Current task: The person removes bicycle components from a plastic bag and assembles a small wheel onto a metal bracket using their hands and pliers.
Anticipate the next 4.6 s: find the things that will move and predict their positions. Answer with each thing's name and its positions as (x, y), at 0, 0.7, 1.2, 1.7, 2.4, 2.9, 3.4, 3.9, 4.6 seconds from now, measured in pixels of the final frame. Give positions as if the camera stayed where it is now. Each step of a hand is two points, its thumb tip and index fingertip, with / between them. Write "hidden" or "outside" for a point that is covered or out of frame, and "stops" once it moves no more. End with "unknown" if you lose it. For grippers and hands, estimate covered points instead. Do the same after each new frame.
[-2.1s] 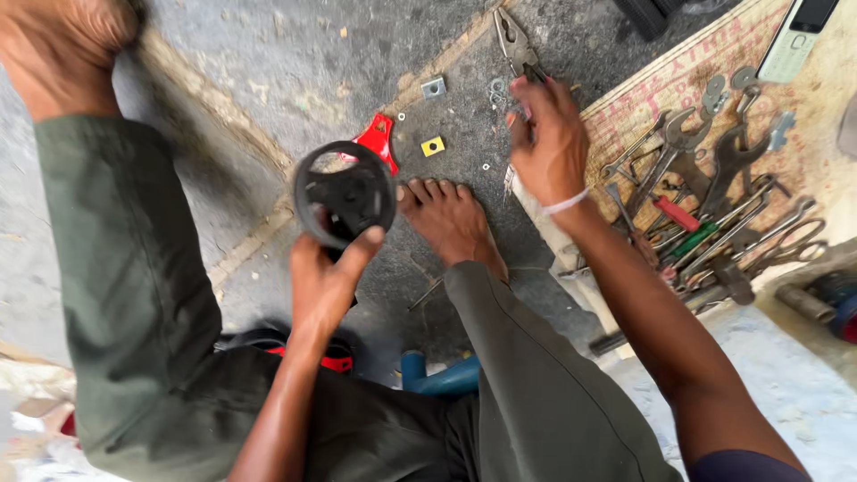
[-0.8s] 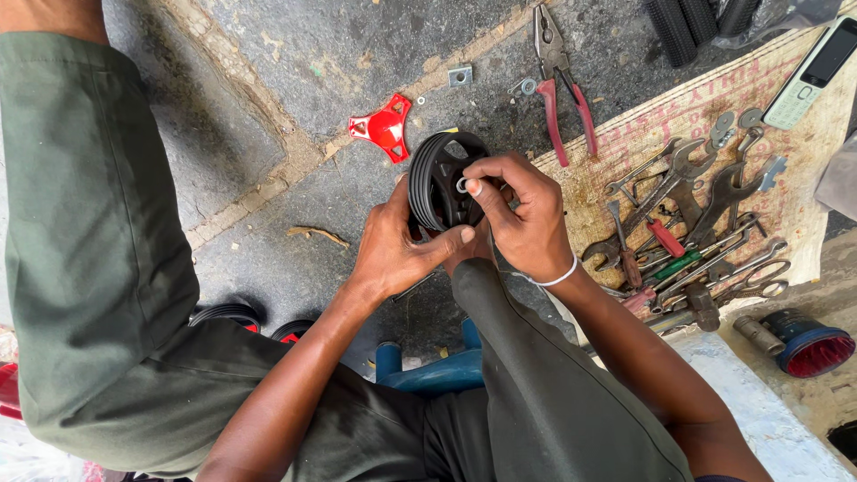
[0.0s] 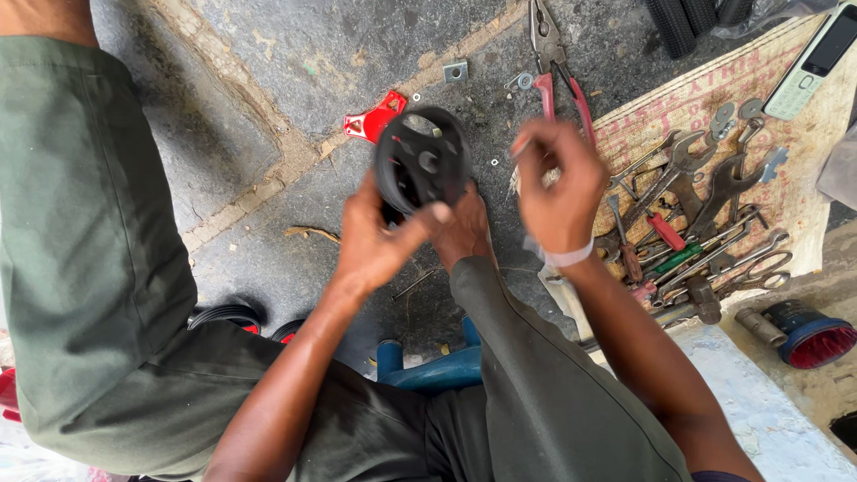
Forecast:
black wheel on metal bracket: (423, 162) (434, 161) (433, 161) (440, 170) (450, 181) (447, 180) (446, 181) (450, 181) (454, 184)
small steel washer: (428, 162) (437, 161) (436, 161) (444, 170) (454, 181) (451, 179) (451, 179) (456, 180) (461, 184)
thin cotter pin: hidden hidden hidden (514, 107) (497, 192) (469, 188) (460, 195) (464, 194) (468, 193)
left hand: (447, 214)/(414, 167) (445, 219)/(429, 184) (446, 214)/(432, 187) (467, 233)/(434, 171) (480, 249)/(447, 182) (475, 232)/(463, 211) (479, 237)/(458, 209) (445, 207)/(449, 206) (451, 211)/(448, 204)
right hand: (523, 144)/(517, 135) (530, 85)/(526, 74) (509, 82)/(514, 70) (521, 92)/(516, 85) (511, 192)/(508, 179) (488, 185)/(487, 178) (480, 200)/(472, 193) (487, 212)/(481, 203) (485, 211)/(478, 199)

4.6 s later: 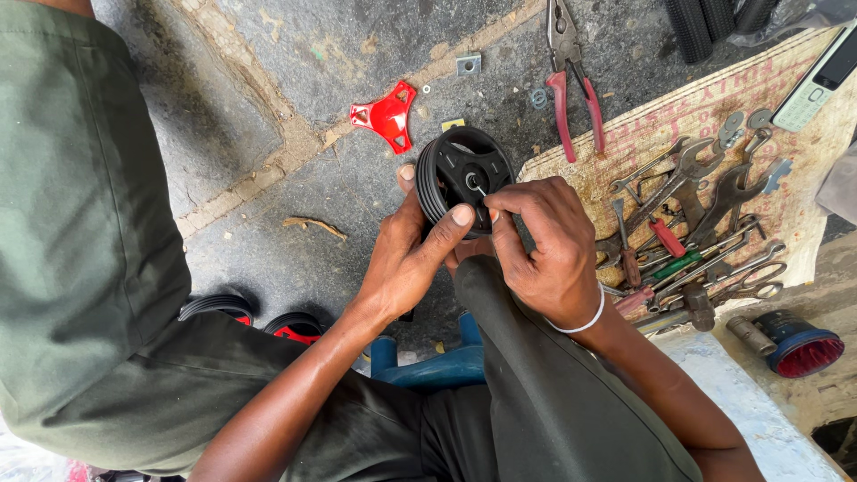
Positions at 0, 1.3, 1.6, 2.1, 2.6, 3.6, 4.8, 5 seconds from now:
black wheel on metal bracket: (465, 181) (468, 187) (429, 157) (454, 181) (460, 189) (464, 198) (455, 182) (462, 191)
small steel washer: (473, 181) (477, 188) (435, 158) (459, 183) (468, 191) (468, 199) (458, 183) (472, 197)
thin cotter pin: (482, 191) hidden hidden hidden (555, 147) (572, 166) (517, 183) (528, 197)
left hand: (463, 209)/(456, 201) (480, 238)/(434, 172) (444, 204)/(424, 170) (460, 231)/(438, 191) (471, 244)/(446, 196) (416, 232)/(444, 211) (471, 249)/(448, 189) (486, 255)/(438, 174)
right hand: (498, 211)/(494, 198) (505, 199)/(506, 195) (571, 133)/(573, 120) (517, 146)/(528, 142) (558, 152)/(553, 139) (593, 153)/(585, 156) (539, 187)/(537, 177) (545, 184)/(536, 178)

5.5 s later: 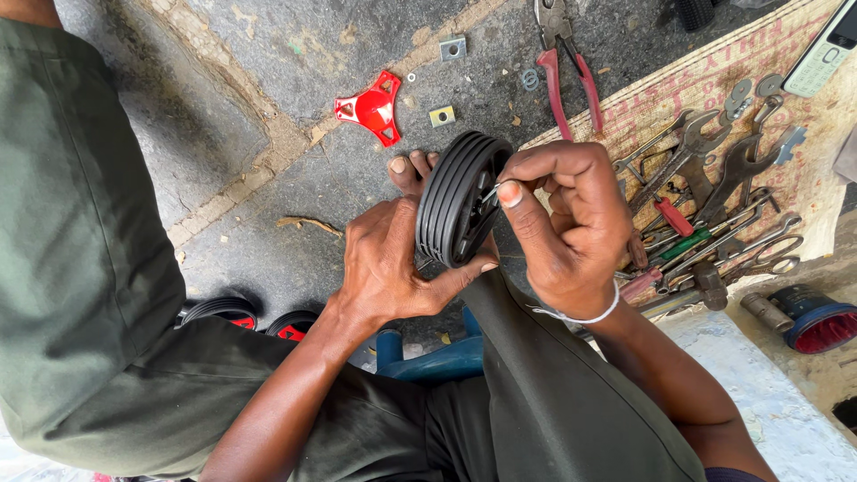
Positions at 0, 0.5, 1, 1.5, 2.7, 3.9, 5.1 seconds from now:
black wheel on metal bracket: (463, 198) (458, 195) (457, 202) (438, 185) (264, 128) (284, 115) outside
pink-handled pliers: (560, 46) (560, 46) (560, 46) (560, 46) (392, 244) (449, 206) outside
small steel washer: (464, 195) (465, 199) (465, 203) (441, 189) hidden hidden hidden
thin cotter pin: (490, 194) (476, 209) (468, 214) (444, 199) hidden hidden hidden
left hand: (488, 265)/(434, 181) (481, 273)/(434, 186) (396, 202)/(436, 217) (416, 189)/(434, 183) (276, 133)/(251, 111) (290, 120)/(271, 105) outside
right hand: (507, 187)/(528, 176) (493, 198)/(487, 191) (495, 204)/(476, 187) (508, 187)/(501, 166) (474, 318)/(398, 287) (480, 289)/(475, 278) outside

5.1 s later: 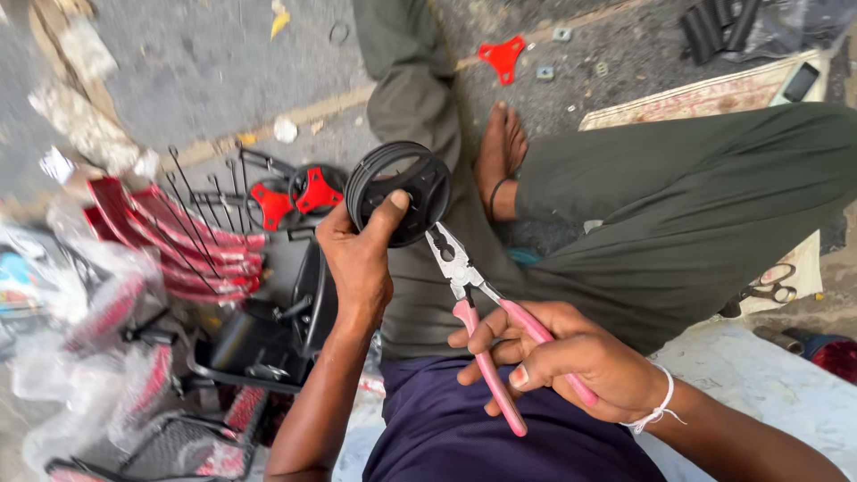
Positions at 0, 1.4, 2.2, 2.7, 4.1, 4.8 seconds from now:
black wheel on metal bracket: (398, 194) (421, 283) (421, 282) (409, 268) (277, 225) (323, 242)
red three-pointed hub cap: (502, 58) (502, 58) (502, 58) (502, 58) (502, 58) (453, 19)
pink-handled pliers: (479, 297) (479, 384) (501, 329) (492, 339) (409, 220) (367, 334)
small steel washer: hidden hidden hidden hidden (280, 224) (325, 241)
left hand: (396, 196)/(392, 177) (426, 292)/(395, 268) (429, 290)/(400, 277) (418, 275)/(391, 283) (282, 244)/(264, 215) (305, 264)/(316, 232)
right hand: (526, 373)/(478, 340) (543, 435)/(518, 418) (589, 348)/(574, 320) (552, 347)/(546, 296) (524, 106)/(529, 99) (453, 54)/(445, 20)

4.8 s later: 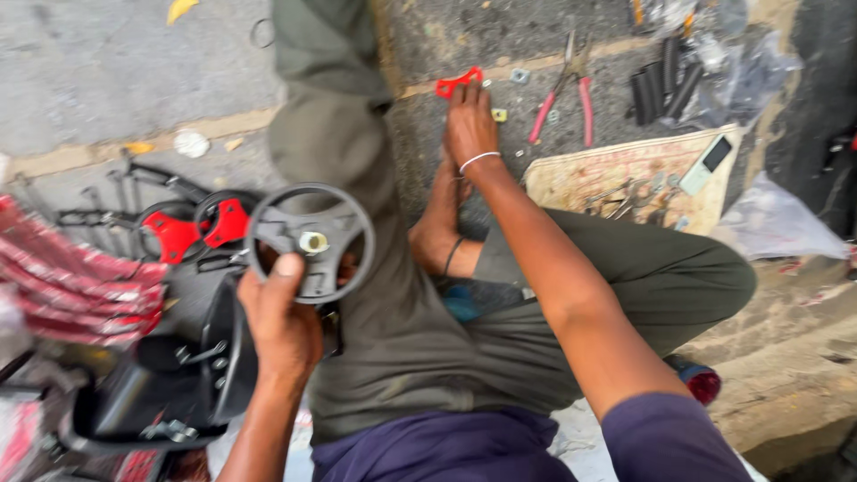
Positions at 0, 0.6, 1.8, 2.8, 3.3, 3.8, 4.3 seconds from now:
black wheel on metal bracket: (311, 242) (347, 315) outside outside outside outside (363, 473)
red three-pointed hub cap: (461, 86) (341, 415) outside outside outside outside outside
small steel washer: (313, 242) (354, 318) hidden hidden hidden hidden hidden
thin cotter pin: (313, 242) (357, 319) hidden hidden hidden hidden hidden
left hand: (287, 261)/(300, 228) (311, 349)/(327, 288) outside outside/(362, 472) outside outside outside/(347, 456)
right hand: (456, 114)/(462, 84) (410, 356)/(406, 336) outside/(408, 427) outside/(422, 422) outside/(394, 436) outside outside/(387, 427)

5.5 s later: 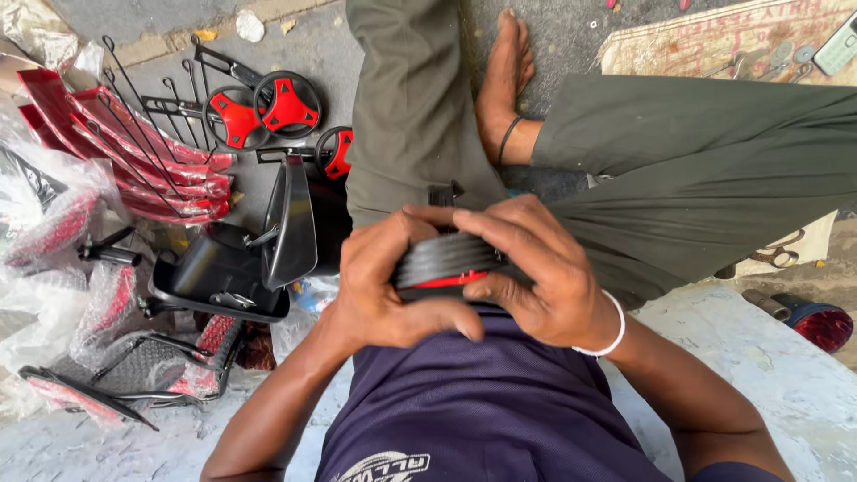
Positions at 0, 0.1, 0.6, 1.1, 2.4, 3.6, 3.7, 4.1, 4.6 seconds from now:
black wheel on metal bracket: (447, 262) (452, 265) (274, 78) (281, 97) hidden hidden hidden hidden hidden
red three-pointed hub cap: (450, 281) (457, 281) (341, 152) (287, 93) hidden hidden hidden hidden hidden
pink-handled pliers: (648, 4) (648, 4) (648, 4) (648, 4) (648, 4) (648, 4) (648, 4) outside (716, 61)
left hand: (480, 326)/(435, 246) (489, 327)/(445, 247) (312, 106)/(252, 78) (304, 104)/(291, 63) (501, 131)/(505, 117) (702, 121)/(697, 103) (685, 119)/(675, 112) outside outside
right hand: (466, 291)/(467, 214) (463, 291)/(468, 221) (519, 207)/(541, 146) (664, 81)/(717, 33) (753, 103)/(768, 93) (760, 111)/(779, 106) (735, 81)/(769, 56) outside (682, 89)/(715, 69)

